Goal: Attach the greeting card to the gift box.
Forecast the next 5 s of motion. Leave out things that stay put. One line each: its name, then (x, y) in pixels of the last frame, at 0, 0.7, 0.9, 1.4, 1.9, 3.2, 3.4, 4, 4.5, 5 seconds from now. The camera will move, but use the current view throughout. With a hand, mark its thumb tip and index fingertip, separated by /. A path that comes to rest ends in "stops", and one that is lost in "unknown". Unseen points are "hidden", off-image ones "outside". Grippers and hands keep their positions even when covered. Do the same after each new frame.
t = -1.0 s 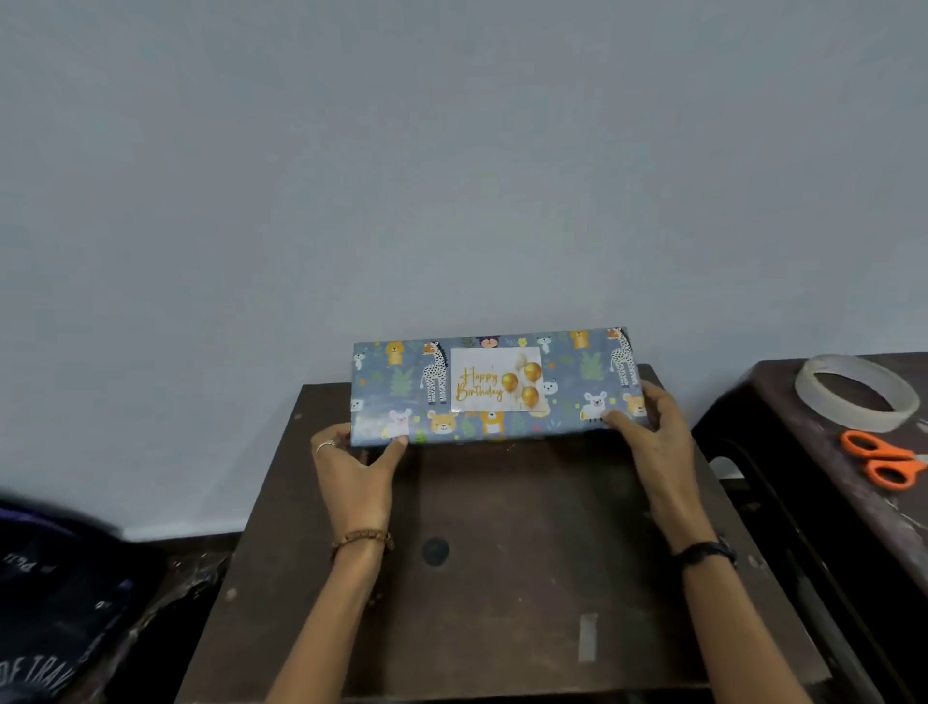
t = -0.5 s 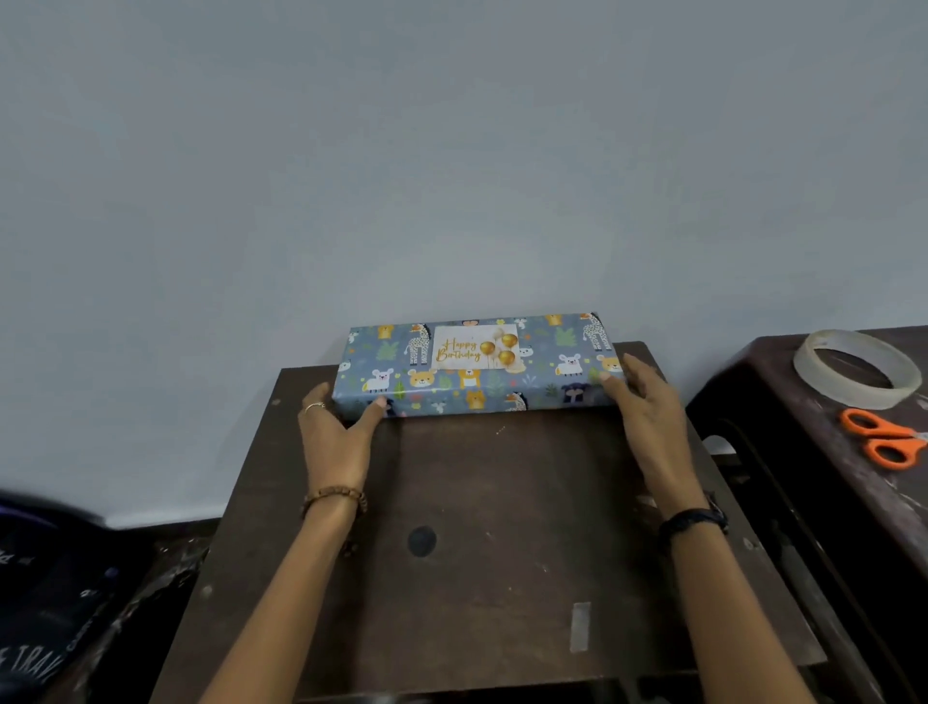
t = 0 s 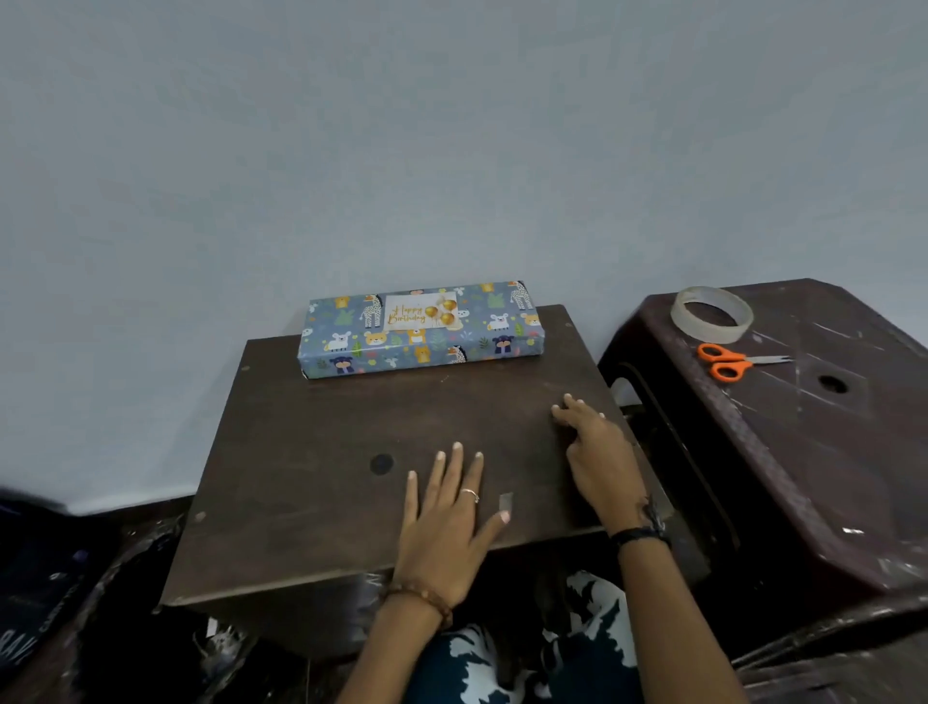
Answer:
strip of clear tape: (505, 504) (505, 504) (505, 504) (505, 504) (505, 504) hidden hidden hidden hidden (356, 491)
small scrap of clear tape: hidden (560, 427) (557, 449) (550, 464) hidden hidden hidden hidden hidden hidden
left hand: (519, 501)/(474, 435) (478, 489)/(492, 464) (509, 498)/(502, 465) (464, 472)/(480, 465) (507, 541)/(470, 447) (471, 468)/(478, 477) (472, 484)/(479, 487) (469, 504)/(504, 509) (441, 497)/(467, 493) (338, 479)/(358, 473)
right hand: (584, 442)/(555, 400) (557, 422)/(554, 432) (577, 436)/(550, 446) (566, 498)/(546, 464) (502, 501)/(496, 444) (503, 512)/(463, 474) (489, 517)/(465, 480) (464, 511)/(461, 504) (497, 483)/(499, 445) (358, 490)/(347, 494)

